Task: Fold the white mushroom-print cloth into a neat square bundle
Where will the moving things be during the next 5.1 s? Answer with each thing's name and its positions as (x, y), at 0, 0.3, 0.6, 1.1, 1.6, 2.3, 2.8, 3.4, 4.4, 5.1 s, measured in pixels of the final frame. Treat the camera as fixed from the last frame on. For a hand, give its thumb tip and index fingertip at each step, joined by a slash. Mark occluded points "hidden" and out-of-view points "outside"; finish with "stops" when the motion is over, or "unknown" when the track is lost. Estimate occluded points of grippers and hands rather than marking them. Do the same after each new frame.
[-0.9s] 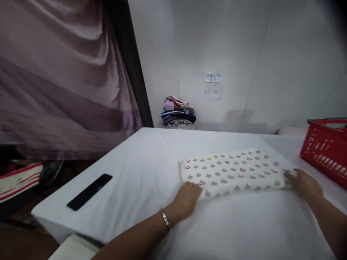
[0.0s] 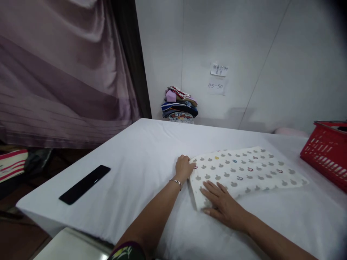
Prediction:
white mushroom-print cloth: (243, 172) (239, 171) (234, 170) (231, 169) (230, 174) (230, 173) (231, 175) (227, 172) (225, 171) (223, 170)
left hand: (194, 164)/(190, 164) (192, 160)/(190, 164) (192, 160)/(190, 162) (192, 158)/(191, 161) (195, 157)/(195, 157) (194, 159)/(193, 161) (190, 161)/(188, 162) (187, 156)/(186, 156) (195, 162)/(196, 157) (202, 168)/(202, 158)
right hand: (207, 211)/(200, 190) (196, 196)/(192, 180) (195, 195)/(190, 182) (198, 189)/(193, 178) (210, 155)/(204, 150) (211, 156)/(213, 157) (210, 156)/(210, 155) (208, 156)/(206, 150) (199, 178)/(198, 163) (241, 170)/(239, 161)

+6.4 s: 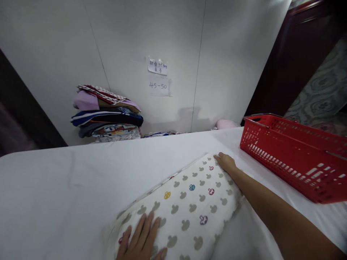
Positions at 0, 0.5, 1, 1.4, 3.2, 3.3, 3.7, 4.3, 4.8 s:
white mushroom-print cloth: (187, 207) (186, 210) (188, 216) (189, 218) (203, 211) (204, 232) (210, 220) (204, 220) (200, 224)
right hand: (216, 155)/(218, 158) (208, 161)/(209, 154) (209, 162)/(210, 156) (194, 185)/(194, 172) (255, 184)/(257, 179) unknown

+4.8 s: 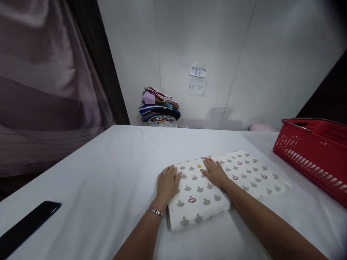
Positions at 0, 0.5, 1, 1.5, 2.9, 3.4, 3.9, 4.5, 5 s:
white mushroom-print cloth: (220, 186) (220, 185) (219, 186) (217, 185) (210, 185) stops
left hand: (180, 174)/(178, 169) (172, 171)/(173, 166) (172, 171)/(173, 168) (170, 170)/(171, 171) (167, 170)/(169, 167) stops
right hand: (202, 170)/(203, 161) (202, 168)/(201, 159) (208, 159)/(204, 159) (208, 157)/(205, 158) (226, 154)/(222, 154) (226, 154)/(223, 155) (224, 153)/(221, 155) (246, 151)/(248, 151) (246, 154)/(251, 158)

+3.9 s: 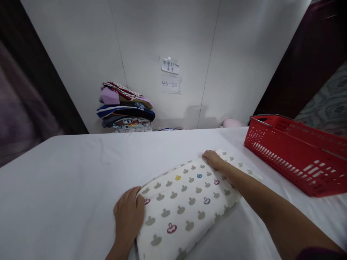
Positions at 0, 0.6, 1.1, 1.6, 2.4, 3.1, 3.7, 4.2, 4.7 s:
white mushroom-print cloth: (192, 199) (192, 197) (191, 197) (192, 197) (198, 196) (210, 200) (219, 199) (218, 194) (213, 199)
left hand: (139, 195)/(141, 188) (139, 195)/(141, 188) (138, 195)/(140, 188) (139, 195)/(141, 188) (139, 196)/(140, 187) (134, 196)/(135, 190) (144, 220)/(135, 213) (148, 212)/(140, 216) (157, 209)/(157, 206)
right hand: (204, 157)/(202, 158) (224, 152)/(226, 151) (225, 154)/(229, 158) (227, 155)/(230, 157) (246, 171)/(250, 176) (204, 205)/(198, 190) (168, 232)/(163, 208) (160, 225)/(160, 201) (163, 221)/(161, 198)

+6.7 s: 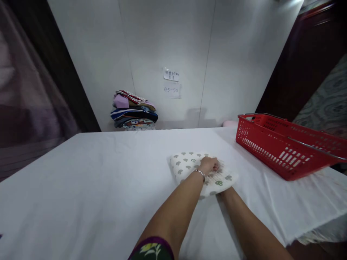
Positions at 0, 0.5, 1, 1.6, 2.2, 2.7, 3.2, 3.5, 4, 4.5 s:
left hand: (218, 157)/(219, 160) (214, 170)/(210, 159) (218, 170)/(213, 160) (205, 165)/(202, 159) (195, 161)/(192, 155) (192, 159)/(192, 155) (190, 189)/(194, 176) (174, 180)/(172, 171) (168, 184)/(172, 175) (168, 186)/(172, 172)

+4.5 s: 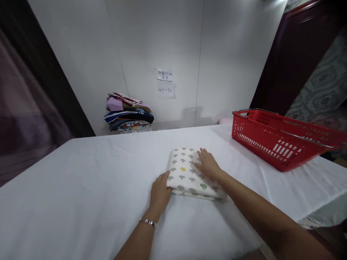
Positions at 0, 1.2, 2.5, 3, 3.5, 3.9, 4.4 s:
white mushroom-print cloth: (194, 173) (197, 176) (172, 162) (173, 161) stops
left hand: (167, 186)/(170, 171) (190, 165)/(184, 156) (170, 162)/(169, 158) (175, 178)/(176, 176) (175, 179)/(176, 175) (175, 177)/(176, 177) (174, 174)/(174, 177)
right hand: (196, 164)/(199, 153) (201, 163)/(206, 154) (197, 161)/(195, 161) (200, 166)/(198, 159) (200, 165)/(194, 162) (201, 165)/(195, 161) (198, 166)/(194, 167)

